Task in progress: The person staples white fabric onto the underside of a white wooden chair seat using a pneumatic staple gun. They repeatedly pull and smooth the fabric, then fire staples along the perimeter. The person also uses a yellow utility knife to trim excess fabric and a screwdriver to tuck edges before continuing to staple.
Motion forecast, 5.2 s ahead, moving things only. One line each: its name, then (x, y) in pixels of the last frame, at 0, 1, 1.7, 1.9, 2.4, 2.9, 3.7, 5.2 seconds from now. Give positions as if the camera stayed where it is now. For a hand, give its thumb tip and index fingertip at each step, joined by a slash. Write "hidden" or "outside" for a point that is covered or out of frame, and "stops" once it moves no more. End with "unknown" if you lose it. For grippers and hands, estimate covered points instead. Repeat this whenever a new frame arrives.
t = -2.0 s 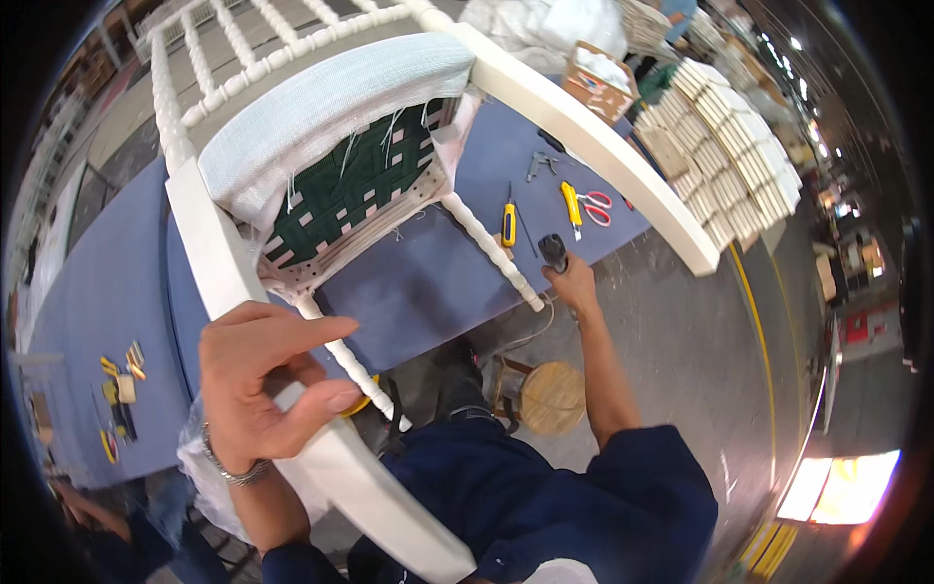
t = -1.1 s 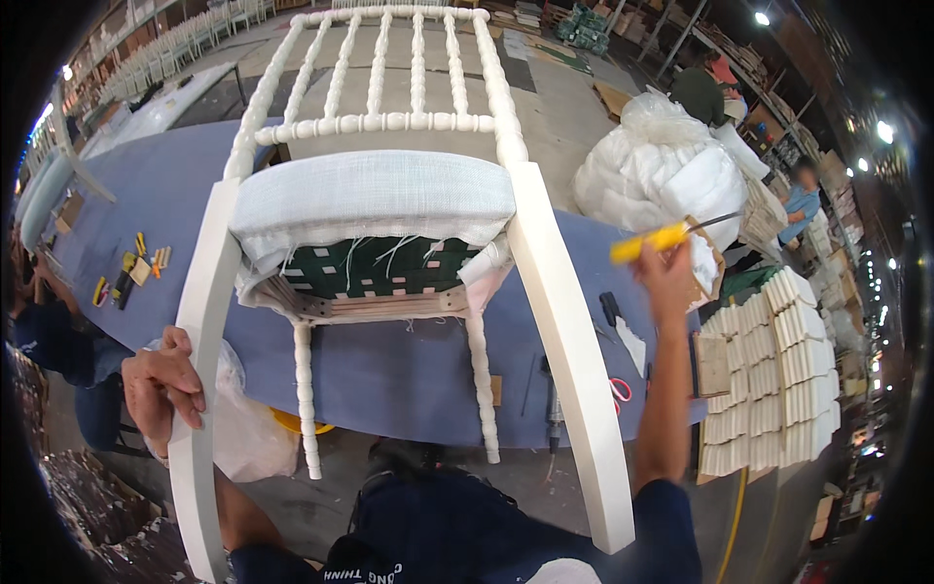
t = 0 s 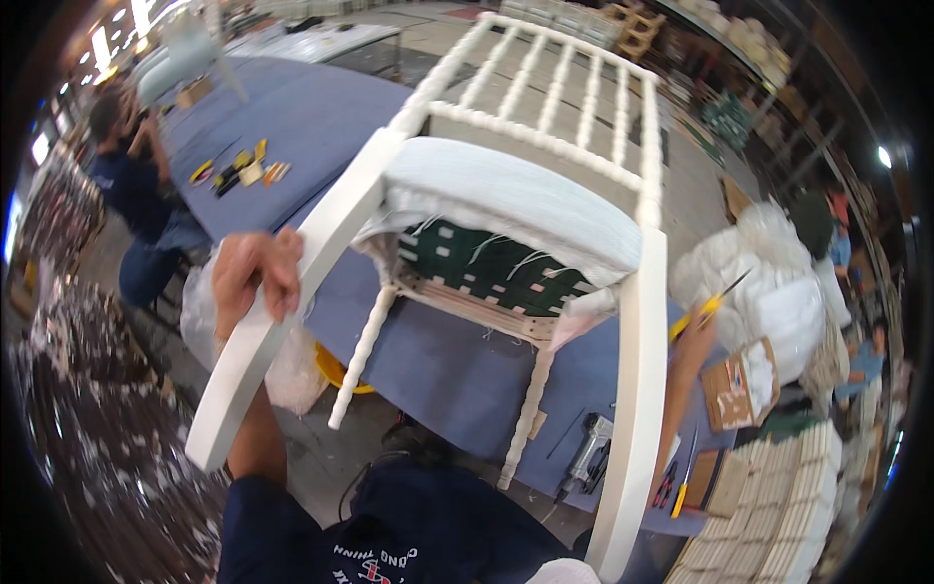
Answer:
white wooden chair with upholstered seat: (504, 241) (356, 239) (315, 187) (208, 180) (446, 228) (508, 211) (524, 228) (495, 232)
yellow and black screwdriver: (702, 311) hidden (593, 388) stops
left hand: (241, 239)/(274, 282) (314, 280)/(340, 255) (337, 351)/(349, 346) (239, 221)/(266, 207) (237, 182)/(256, 162) (369, 178)/(376, 165) (375, 167)/(387, 156) (274, 267)/(283, 213)
right hand: (695, 302)/(692, 309) (398, 184)/(453, 179) (250, 266)/(393, 109) unknown

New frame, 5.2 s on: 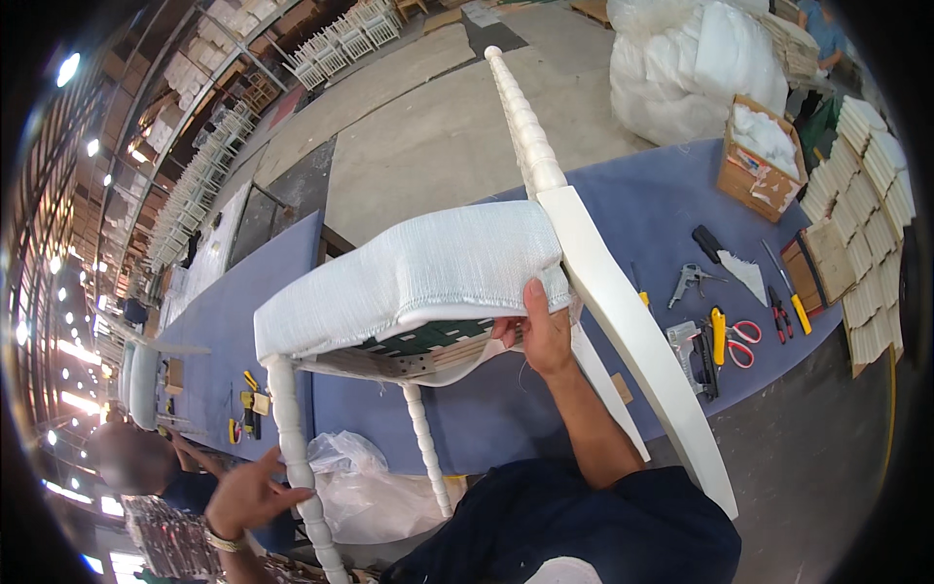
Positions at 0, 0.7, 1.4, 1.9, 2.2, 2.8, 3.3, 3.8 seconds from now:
white wooden chair with upholstered seat: (423, 314) (458, 305) (477, 316) (446, 317) (447, 309) (442, 309) (447, 292) (441, 318)
silver pneumatic staple gun: (690, 358) (690, 358) (685, 352) (592, 396) (585, 339) (547, 341) (569, 315) (559, 349)
left hand: (308, 499)/(284, 455) (538, 269)/(534, 202) (513, 273)/(527, 182) (540, 280)/(523, 186) (531, 273)/(528, 183) (510, 276)/(528, 188) (503, 169)/(502, 171) (503, 290)/(507, 193)
right hand: (534, 279)/(500, 288) (524, 294)/(521, 267) (673, 371)/(691, 349) (577, 425)/(596, 389) (552, 363)/(576, 325) (524, 368)/(553, 320) (544, 332)/(564, 310) (537, 356)/(563, 331)

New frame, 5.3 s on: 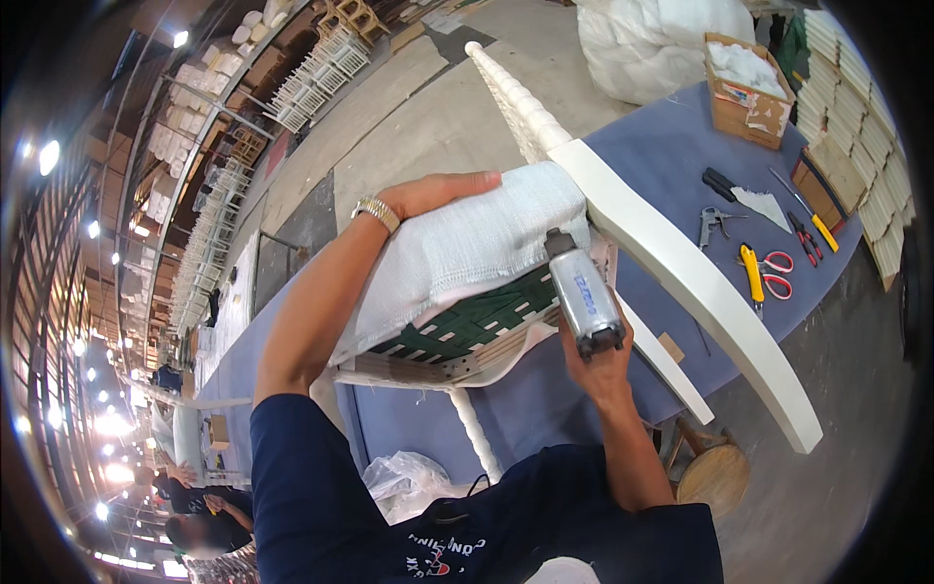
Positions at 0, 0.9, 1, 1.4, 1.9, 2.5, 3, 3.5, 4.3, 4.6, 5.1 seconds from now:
white wooden chair with upholstered seat: (460, 292) (459, 309) (458, 309) (464, 301) (458, 297) (452, 312) (452, 313) (432, 329) (507, 295) (489, 291) (447, 321)
silver pneumatic staple gun: (582, 296) (542, 346) (541, 345) (531, 340) (577, 302) (562, 341) (529, 357) (567, 371) (575, 396) stops
yellow and black screwdriver: (673, 261) (673, 261) (673, 261) (673, 261) (673, 261) (673, 261) (673, 261) (673, 261) (673, 261) (673, 261) (684, 278)
left hand: (498, 179)/(501, 187) (487, 282)/(491, 176) (483, 283)/(491, 176) (478, 300)/(528, 205) (473, 189)/(477, 203) (493, 296)/(469, 192) (470, 294)/(474, 190) (410, 249)/(403, 153) (422, 329)/(377, 239) (415, 324)/(370, 240) (437, 324)/(385, 230)
right hand: (563, 327)/(575, 286) (533, 365)/(547, 319) (530, 366)/(546, 317) (515, 374)/(533, 314) (551, 334)/(568, 296) (539, 355)/(558, 319) (514, 381)/(526, 333) (565, 394)/(572, 365) (719, 289)/(724, 279) (711, 273)/(720, 258) (685, 276)/(687, 265)

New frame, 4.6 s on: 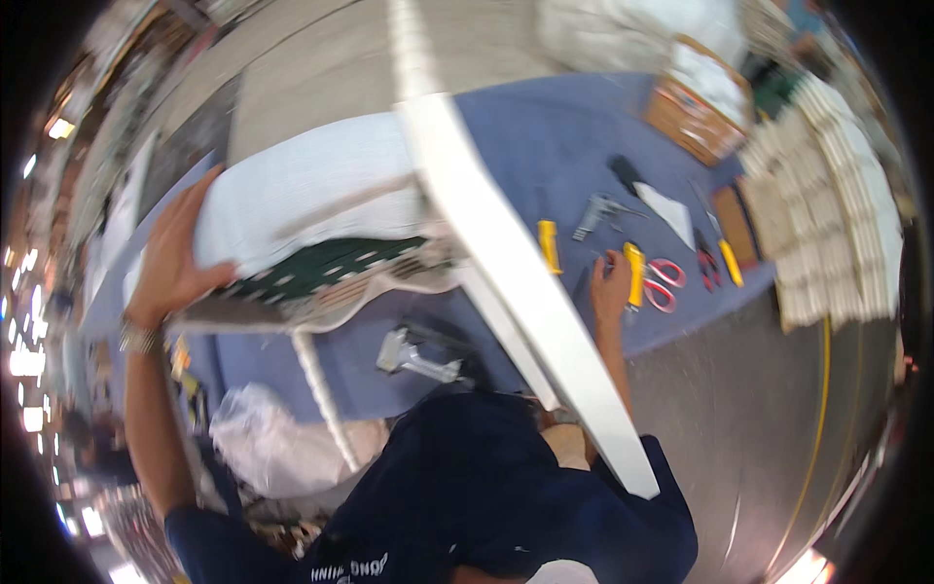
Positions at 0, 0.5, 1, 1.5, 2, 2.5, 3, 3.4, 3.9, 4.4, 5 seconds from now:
white wooden chair with upholstered seat: (306, 248) (257, 278) (247, 292) (243, 290) (242, 283) (243, 277) (240, 273) (241, 273) (247, 278) (243, 286) (235, 316)
yellow and black screwdriver: (549, 245) (564, 258) (346, 354) (306, 338) (307, 341) (310, 330) (313, 319) (320, 310) (333, 282) (328, 278) (376, 358)
left hand: (240, 268)/(215, 169) (263, 269)/(231, 158) (270, 254)/(237, 158) (274, 251)/(237, 155) (273, 253)/(238, 155) (271, 253)/(237, 156) (270, 250)/(240, 155) (270, 252)/(241, 158) (273, 251)/(241, 156) (276, 252)/(249, 157) (267, 285)/(240, 197)
right hand: (595, 262)/(611, 250) (567, 255)/(573, 244) (374, 352)/(382, 307) (356, 324)/(349, 294) (362, 327)/(351, 295) (362, 322)/(355, 291) (354, 317)/(357, 283) (358, 300)/(346, 278) (350, 281)/(367, 263) (352, 268)/(368, 267) (417, 339)/(416, 325)

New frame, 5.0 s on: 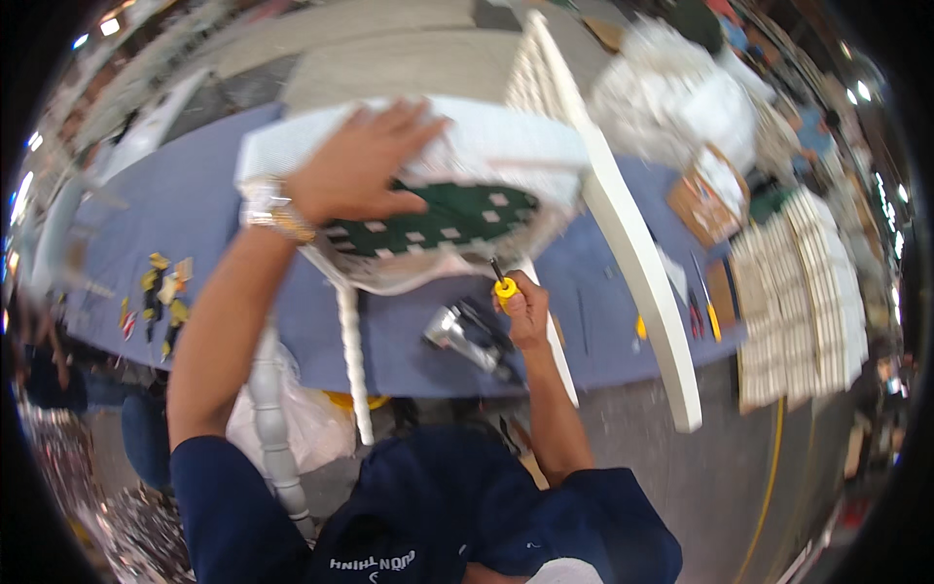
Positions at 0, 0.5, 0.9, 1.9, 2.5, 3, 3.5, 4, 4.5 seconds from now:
white wooden chair with upholstered seat: (423, 197) (436, 218) (446, 223) (455, 221) (443, 221) (429, 224) (377, 224) (427, 201) (422, 198)
yellow and black screwdriver: (505, 289) (606, 406) (600, 308) (613, 313) stops
left hand: (411, 202)/(437, 118) (308, 357)/(289, 269) (265, 330)/(251, 277) (264, 289)/(261, 244) (254, 292)/(259, 253) (347, 378)/(333, 331) (414, 479)/(415, 436) (328, 345)/(378, 290) (507, 116)/(499, 118)
right hand: (515, 294)/(496, 293) (613, 402)/(607, 401) (585, 316)/(599, 300) (559, 298)/(546, 313) (569, 334)/(573, 311) (572, 273)/(559, 271) (518, 147)/(475, 163) (516, 178)/(485, 192) (482, 176)/(441, 188)

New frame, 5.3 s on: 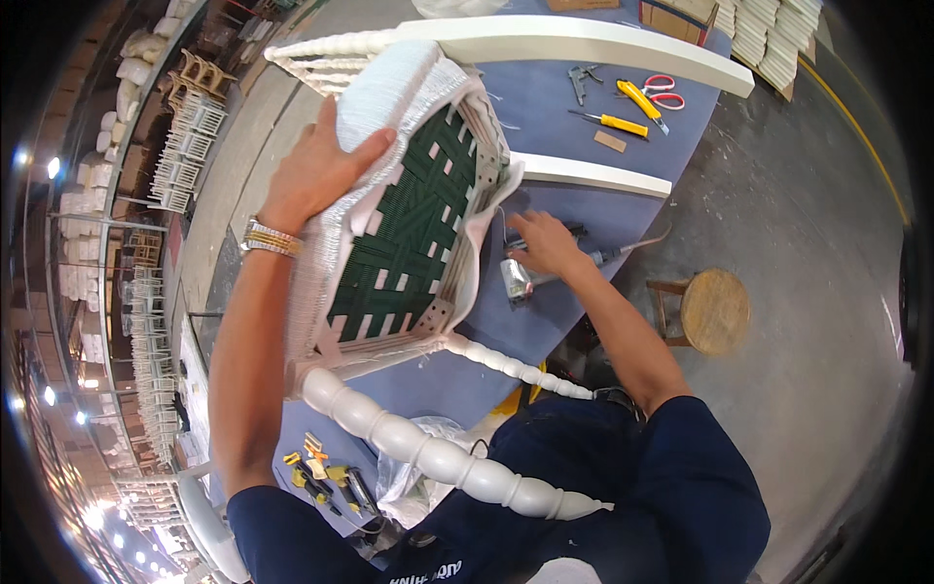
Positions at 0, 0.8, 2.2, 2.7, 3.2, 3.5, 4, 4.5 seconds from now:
white wooden chair with upholstered seat: (394, 219) (380, 225) (367, 220) (371, 222) (373, 221) (380, 223) (367, 225) (368, 237)
silver pneumatic staple gun: (537, 269) (493, 145) (496, 175) (471, 180) (442, 184) (441, 190) (501, 242) (530, 276)
left hand: (390, 136)/(328, 105) (402, 146)/(333, 96) (318, 115)/(334, 130) (390, 166)/(330, 111) (378, 183)/(326, 110) (379, 196)/(335, 107) (257, 188)/(275, 154) (351, 293)/(290, 193)
right hand: (515, 247)/(507, 227) (472, 181)/(476, 152) (477, 202)/(479, 181) (453, 214)/(457, 188) (443, 223)/(445, 187) (439, 229)/(440, 197) (522, 260)/(524, 226) (437, 216)/(420, 235)

